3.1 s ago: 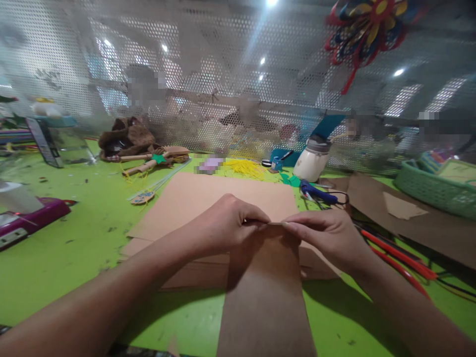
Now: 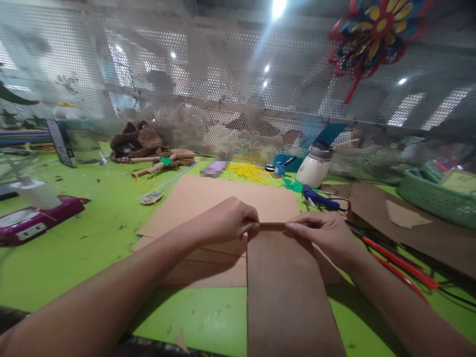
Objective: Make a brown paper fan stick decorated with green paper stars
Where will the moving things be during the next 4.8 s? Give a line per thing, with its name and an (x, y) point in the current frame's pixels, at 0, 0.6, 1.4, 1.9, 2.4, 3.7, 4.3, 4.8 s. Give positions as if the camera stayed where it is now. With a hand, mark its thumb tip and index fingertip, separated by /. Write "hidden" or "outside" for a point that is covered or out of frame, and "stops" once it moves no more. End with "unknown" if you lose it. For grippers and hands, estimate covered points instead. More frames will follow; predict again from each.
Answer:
brown paper strip with pleated end: (286, 288) (284, 288) (271, 292) (282, 291) (288, 302) (259, 294) (266, 293) (273, 298)
left hand: (256, 227)/(255, 238) (253, 226)/(252, 232) (256, 219)/(257, 224) (254, 228)/(260, 232) (281, 258)/(284, 264) (268, 222)/(265, 225) (257, 226)/(263, 226) (271, 229)/(256, 244)
right hand: (287, 226)/(286, 231) (293, 220)/(291, 229) (287, 222)/(286, 235) (295, 219)/(288, 228) (280, 250)/(269, 246) (278, 227)/(278, 230) (281, 230)/(281, 228) (281, 236)/(277, 238)

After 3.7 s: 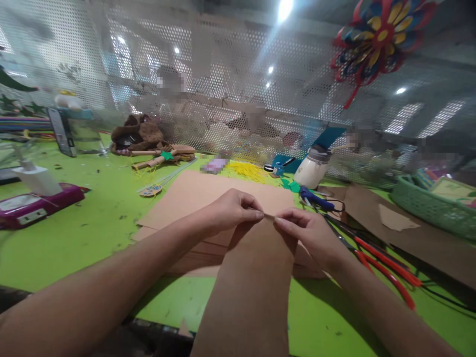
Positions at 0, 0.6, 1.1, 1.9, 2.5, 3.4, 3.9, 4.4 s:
brown paper strip with pleated end: (254, 285) (260, 284) (267, 288) (268, 285) (267, 279) (272, 276) (268, 277) (267, 277)
left hand: (266, 218)/(262, 220) (255, 221)/(260, 221) (268, 224)/(253, 238) (269, 226)/(261, 237) (274, 226)/(274, 231) (272, 228)/(274, 234) (273, 229)/(276, 233) (274, 229)/(278, 233)
right hand: (275, 222)/(275, 226) (277, 225)/(278, 224) (277, 232)/(273, 233) (284, 234)/(274, 216) (290, 231)/(286, 234) (287, 231)/(282, 230) (287, 229)/(282, 229) (287, 228)/(283, 234)

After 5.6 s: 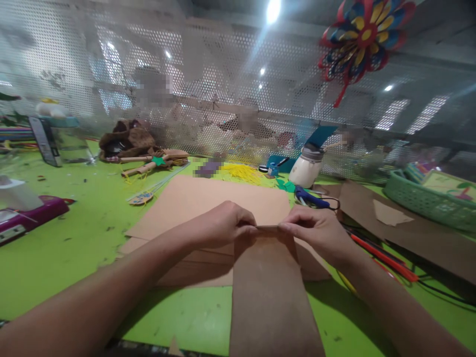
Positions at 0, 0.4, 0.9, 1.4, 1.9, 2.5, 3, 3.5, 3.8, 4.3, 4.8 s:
brown paper strip with pleated end: (269, 290) (272, 291) (276, 291) (277, 292) (275, 291) (272, 290) (270, 291) (263, 296) (262, 298) (260, 301) (262, 305)
left hand: (254, 232)/(254, 239) (250, 234)/(247, 239) (254, 233)/(245, 243) (256, 232)/(242, 244) (255, 228)/(245, 236) (256, 226)/(247, 237) (256, 226)/(254, 237) (259, 231)/(260, 235) (258, 235)/(257, 239) (257, 239)/(259, 244) (252, 245)/(252, 247)
right hand: (283, 227)/(285, 234) (283, 227)/(287, 235) (283, 226)/(287, 234) (282, 225)/(286, 233) (284, 224)/(287, 232) (285, 223)/(286, 229) (282, 227)/(280, 232) (276, 233)/(276, 241) (271, 236)/(272, 244) (267, 239)/(268, 247) (270, 244)/(273, 254)

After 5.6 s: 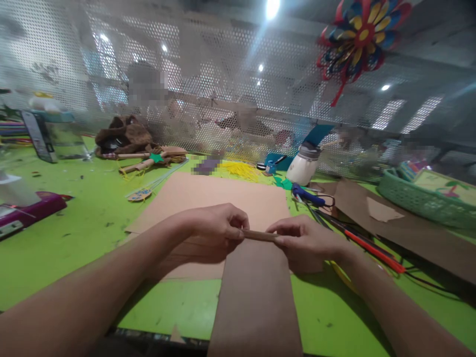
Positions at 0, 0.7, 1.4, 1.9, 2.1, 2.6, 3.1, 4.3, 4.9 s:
brown paper strip with pleated end: (257, 292) (253, 286) (266, 287) (263, 278) (267, 291) (251, 286) (248, 287) (273, 288) (262, 275)
left hand: (245, 238)/(245, 242) (250, 231)/(248, 238) (263, 236)/(265, 239) (256, 208)/(258, 219) (260, 215)/(263, 223) (250, 220)/(252, 221) (259, 213)/(249, 230) (264, 229)/(256, 237) (256, 222)/(259, 225)
right hand: (274, 242)/(267, 245) (272, 238)/(278, 248) (271, 238)/(256, 229) (275, 219)/(273, 228) (268, 230)/(270, 239) (272, 226)/(265, 221) (274, 225)/(262, 223) (272, 228)/(262, 226) (281, 226)/(274, 226)

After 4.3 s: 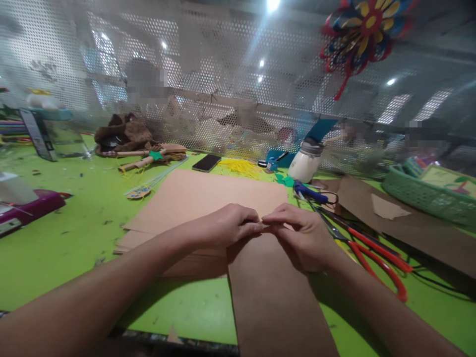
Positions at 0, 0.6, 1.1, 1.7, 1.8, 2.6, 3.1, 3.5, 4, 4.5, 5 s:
brown paper strip with pleated end: (273, 289) (262, 275) (262, 272) (261, 271) (261, 272) (261, 275) (266, 279) (265, 281) (266, 281) (267, 281) (272, 279)
left hand: (265, 227)/(257, 235) (256, 220)/(259, 223) (262, 220)/(267, 224) (265, 221)/(272, 221) (266, 221)/(272, 222) (253, 222)/(258, 226) (245, 226)/(248, 229) (246, 226)/(249, 231) (246, 232)/(249, 233) (260, 229)/(243, 244) (260, 223)/(249, 239)
right hand: (273, 226)/(262, 225) (282, 225)/(274, 224) (282, 223)/(276, 219) (283, 223)/(275, 222) (281, 222)/(275, 222) (280, 222)/(279, 227) (279, 223)/(280, 230) (279, 223)/(281, 230) (277, 225)/(279, 232) (277, 221)/(280, 232) (277, 217)/(281, 229)

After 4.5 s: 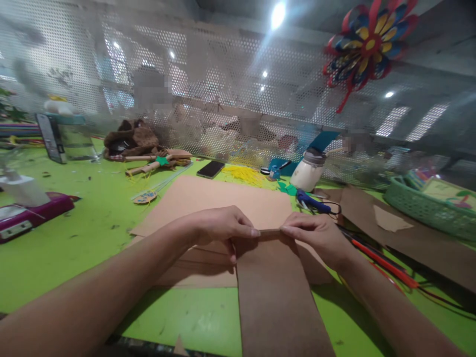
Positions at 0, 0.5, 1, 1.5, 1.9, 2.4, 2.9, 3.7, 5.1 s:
brown paper strip with pleated end: (275, 292) (279, 290) (267, 291) (254, 291) (250, 290) (253, 291) (252, 297) (259, 303) (258, 291)
left hand: (267, 238)/(250, 252) (267, 232)/(256, 248) (254, 235)/(252, 243) (247, 230)/(247, 235) (245, 228)/(248, 232) (250, 224)/(249, 232) (255, 235)/(258, 241) (258, 241)/(259, 247) (249, 223)/(241, 228)
right hand: (283, 231)/(287, 242) (283, 227)/(287, 239) (282, 232)/(287, 246) (279, 236)/(274, 242) (281, 235)/(278, 242) (283, 235)/(278, 241) (276, 243)/(275, 252) (270, 245)/(270, 257) (285, 229)/(289, 239)

